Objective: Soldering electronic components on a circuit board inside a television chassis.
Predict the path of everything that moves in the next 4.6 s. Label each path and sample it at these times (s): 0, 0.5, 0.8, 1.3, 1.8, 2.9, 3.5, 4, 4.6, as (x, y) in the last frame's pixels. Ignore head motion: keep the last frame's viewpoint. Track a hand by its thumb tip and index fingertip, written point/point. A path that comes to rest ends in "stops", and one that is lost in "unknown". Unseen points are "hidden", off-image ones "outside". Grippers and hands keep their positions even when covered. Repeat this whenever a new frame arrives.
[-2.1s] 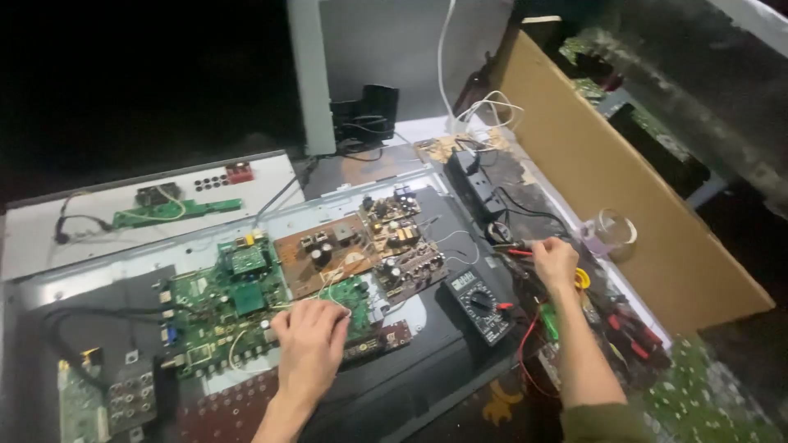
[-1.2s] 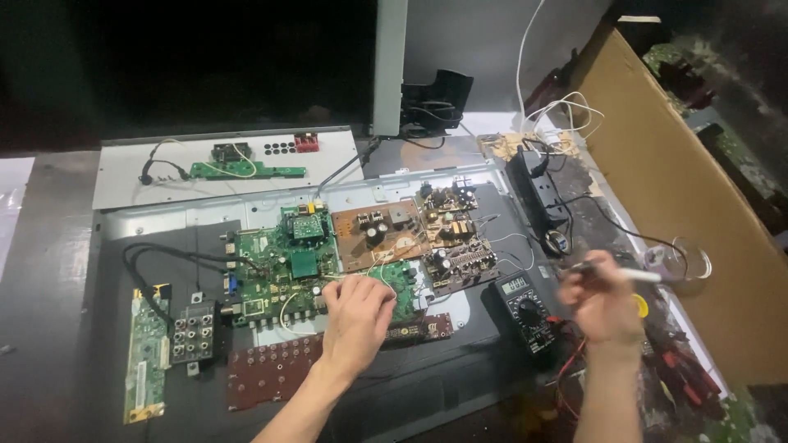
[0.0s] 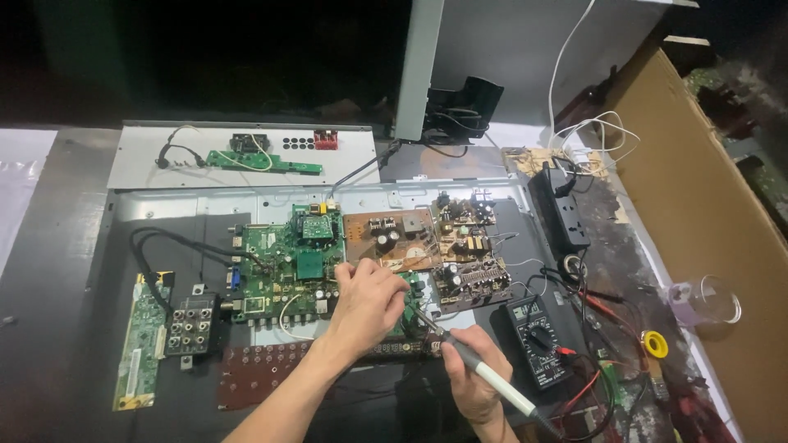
white and grey soldering iron: (479, 367) (471, 367) (471, 369) (487, 354) (482, 366) (465, 380) (452, 386) stops
right hand: (446, 344)/(452, 336) (439, 345)/(445, 336) (438, 346)/(443, 337) (470, 342)/(475, 336) (468, 357)/(468, 350) (449, 367)/(450, 362) (434, 370)/(437, 370) stops

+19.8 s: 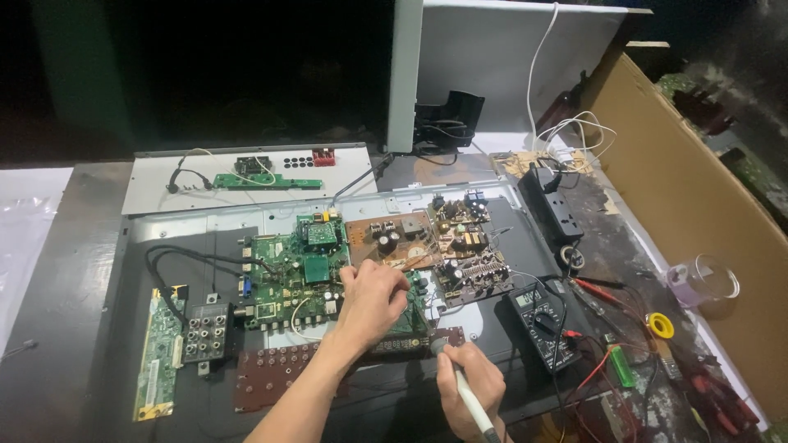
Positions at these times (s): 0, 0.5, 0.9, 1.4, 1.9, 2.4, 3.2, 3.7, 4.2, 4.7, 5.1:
white and grey soldering iron: (458, 374) (462, 373) (464, 372) (464, 374) (460, 372) (464, 372) (458, 366) (470, 361) (466, 363) stops
right hand: (444, 354)/(445, 355) (445, 352)/(447, 352) (447, 352)/(448, 353) (446, 351)/(447, 352) (444, 350)/(444, 353) (447, 351)/(449, 351) (441, 346)/(445, 346) (451, 345)/(456, 339) (444, 345)/(449, 342) (447, 345)/(450, 343) (442, 345)/(444, 347)

